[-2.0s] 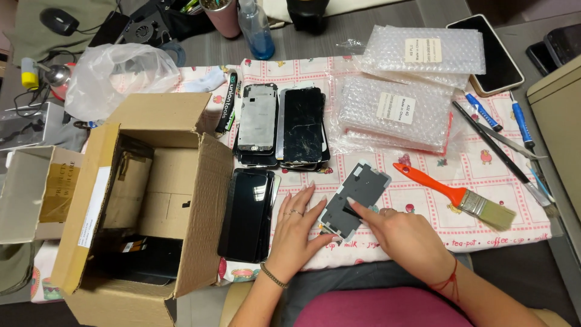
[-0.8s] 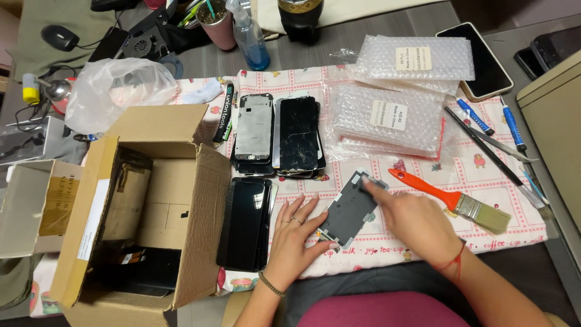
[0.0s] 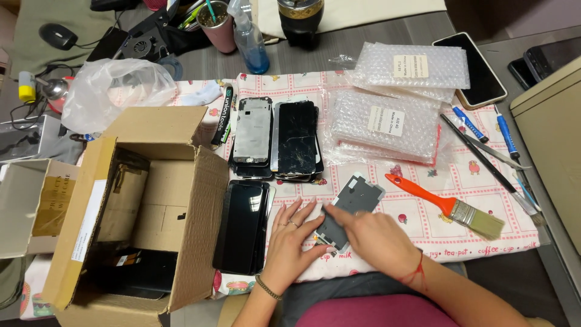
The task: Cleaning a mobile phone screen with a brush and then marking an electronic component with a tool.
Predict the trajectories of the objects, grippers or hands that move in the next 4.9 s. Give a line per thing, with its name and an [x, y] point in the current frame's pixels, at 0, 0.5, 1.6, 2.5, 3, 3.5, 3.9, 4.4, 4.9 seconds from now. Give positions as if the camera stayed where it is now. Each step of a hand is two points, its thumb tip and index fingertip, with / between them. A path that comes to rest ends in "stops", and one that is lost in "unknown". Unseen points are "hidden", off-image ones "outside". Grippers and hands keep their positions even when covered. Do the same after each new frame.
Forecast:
grey-backed phone screen panel with flex cable: [350, 210] [349, 212] [352, 209] [355, 209] [355, 209] [358, 209] stops
small black cleaning brush: hidden [436, 199] [470, 201] stops
left hand: [332, 249]/[323, 218] [334, 249]/[324, 217] [329, 245]/[322, 221] [335, 250]/[334, 239] [334, 246]/[331, 244] [335, 250]/[336, 236] [341, 250]/[338, 232] [333, 245]/[337, 225] [331, 241]/[329, 230]
right hand: [347, 225]/[327, 204] [427, 201]/[427, 182] [443, 196]/[428, 179] [353, 269]/[343, 248] [361, 278]/[350, 252] [362, 276]/[349, 253] [361, 274]/[348, 253] [352, 281]/[340, 247] [344, 269]/[345, 224]

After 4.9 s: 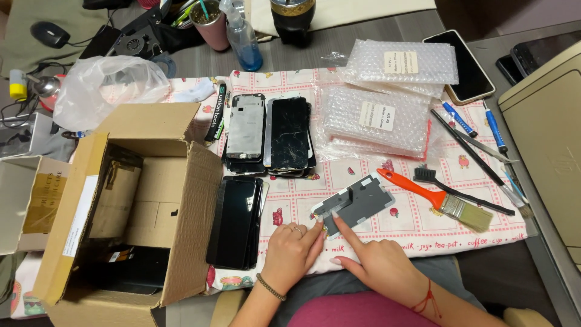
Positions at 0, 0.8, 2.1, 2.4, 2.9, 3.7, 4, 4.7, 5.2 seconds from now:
small black cleaning brush: [462, 194] [462, 194] [458, 193] [422, 192] [389, 234] [362, 217] [372, 230] [403, 209] [399, 194]
left hand: [323, 233]/[321, 223] [329, 238]/[321, 222] [329, 238]/[318, 217] [330, 238]/[316, 211] [332, 239]/[313, 205] stops
right hand: [336, 261]/[337, 218] [355, 224]/[358, 195] [433, 186]/[442, 183] [416, 201]/[416, 190] [345, 239]/[354, 237] [329, 210]/[345, 216] [337, 223]/[353, 229] [371, 191]/[385, 198] [409, 188]/[388, 184]

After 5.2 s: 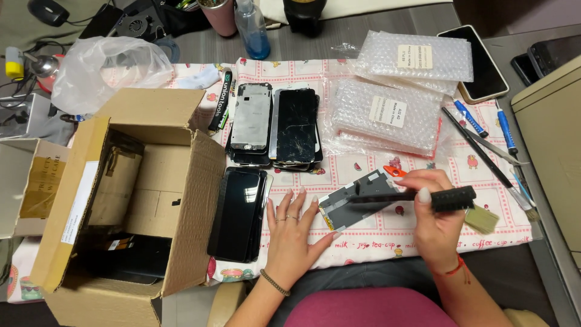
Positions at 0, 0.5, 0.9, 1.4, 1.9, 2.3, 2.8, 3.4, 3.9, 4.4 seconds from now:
small black cleaning brush: [413, 196] [366, 190] [374, 185] [393, 171] [407, 164] [411, 163] [368, 216] [357, 230] [346, 226] [334, 210]
left hand: [336, 235]/[318, 203] [332, 233]/[326, 218] [329, 229]/[326, 218] [326, 228]/[327, 218] [325, 228]/[327, 219] [324, 228]/[326, 220] [334, 234]/[322, 205] stops
right hand: [424, 190]/[400, 185] [353, 190]/[361, 189] [362, 184]/[366, 184] [384, 169]/[390, 168] [396, 159]/[404, 160] [400, 158]/[410, 160] [363, 223]/[355, 192] [353, 240]/[341, 216] [343, 241]/[336, 212] [336, 216]/[325, 189]

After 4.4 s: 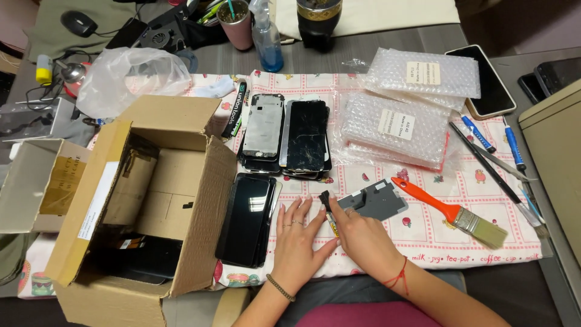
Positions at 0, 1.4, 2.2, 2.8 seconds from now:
small black cleaning brush: [340, 218] [376, 210] [358, 228] [414, 213]
right hand: [341, 224]/[332, 197] [391, 224]/[375, 187] [367, 251]/[354, 216] [414, 220]/[411, 195]

